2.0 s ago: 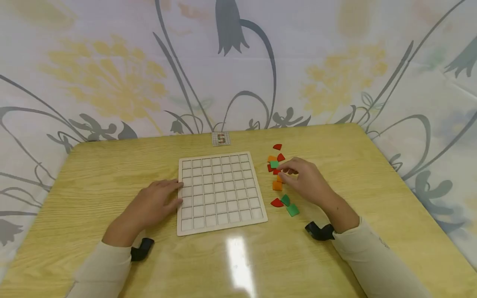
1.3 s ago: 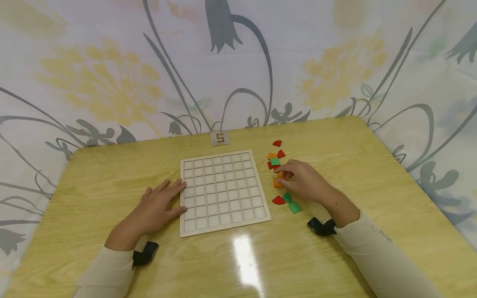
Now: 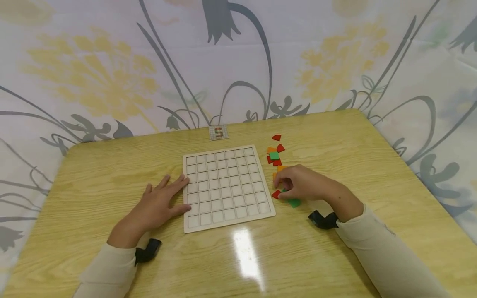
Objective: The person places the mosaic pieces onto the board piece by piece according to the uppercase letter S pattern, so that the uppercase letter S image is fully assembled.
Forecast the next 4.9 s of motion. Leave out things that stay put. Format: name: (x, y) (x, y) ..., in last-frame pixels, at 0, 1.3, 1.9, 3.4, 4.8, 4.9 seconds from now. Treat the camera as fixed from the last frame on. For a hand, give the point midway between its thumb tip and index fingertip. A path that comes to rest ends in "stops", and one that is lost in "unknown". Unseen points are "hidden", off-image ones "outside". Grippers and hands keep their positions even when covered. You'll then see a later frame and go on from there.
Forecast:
wooden grid board: (228, 187) (233, 189) (233, 189) (236, 193) stops
red quarter-circle mosaic piece: (277, 195) (278, 192) (278, 191) (253, 160) (237, 159) (236, 161)
left hand: (193, 192) (197, 198) (198, 198) (203, 201) unknown
right hand: (279, 194) (278, 195) (279, 194) (258, 161) (241, 160) (241, 162)

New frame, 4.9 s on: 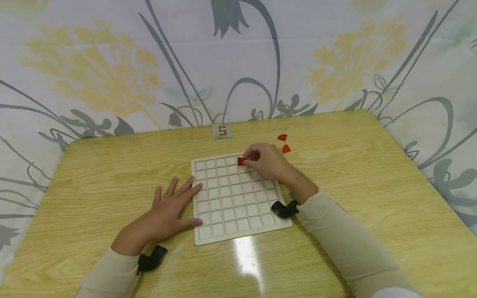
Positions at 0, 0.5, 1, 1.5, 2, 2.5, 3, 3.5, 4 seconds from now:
right hand: (246, 163) (245, 165) (242, 166) (243, 167) (243, 167) (243, 167) (243, 167) (244, 164) (263, 155)

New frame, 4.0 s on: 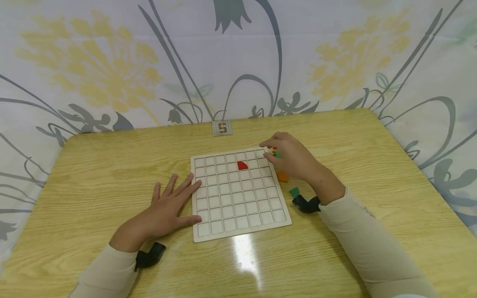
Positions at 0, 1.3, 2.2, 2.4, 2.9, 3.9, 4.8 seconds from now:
green square mosaic piece: (278, 155) (280, 155) (266, 150) (259, 148) (242, 147) (231, 162) (233, 166)
right hand: (264, 153) (279, 156) (266, 152) (259, 151) (242, 150) (231, 163) (232, 167)

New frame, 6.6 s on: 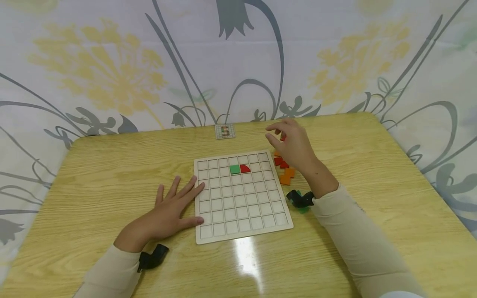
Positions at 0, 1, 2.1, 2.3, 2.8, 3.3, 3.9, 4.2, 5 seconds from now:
red quarter-circle mosaic piece: hidden (288, 151) (289, 152) (289, 152) (290, 152) (291, 151) (289, 148) (288, 146) (268, 143)
right hand: (267, 134) (288, 148) (290, 151) (290, 152) (291, 154) (292, 152) (289, 149) (289, 147) (269, 146)

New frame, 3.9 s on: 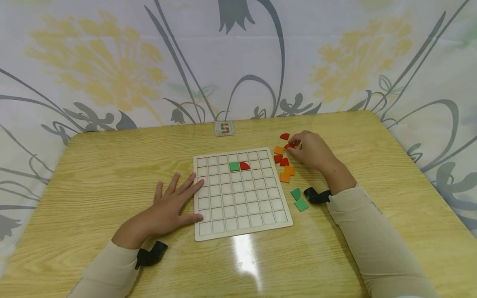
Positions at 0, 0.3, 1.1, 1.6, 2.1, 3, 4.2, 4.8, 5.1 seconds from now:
red quarter-circle mosaic piece: (289, 146) (288, 144) (269, 140) (249, 138) (230, 140) (219, 151) (222, 166) stops
right hand: (290, 147) (289, 145) (269, 143) (249, 141) (231, 142) (220, 151) (222, 167) stops

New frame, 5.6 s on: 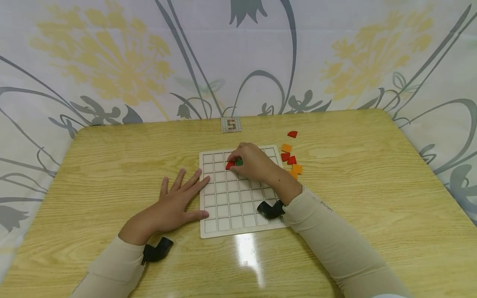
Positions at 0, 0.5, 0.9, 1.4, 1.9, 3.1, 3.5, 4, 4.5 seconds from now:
right hand: (230, 166) (230, 166) (233, 159) (252, 151) (276, 146) (285, 147) (286, 148) (291, 148) (292, 149)

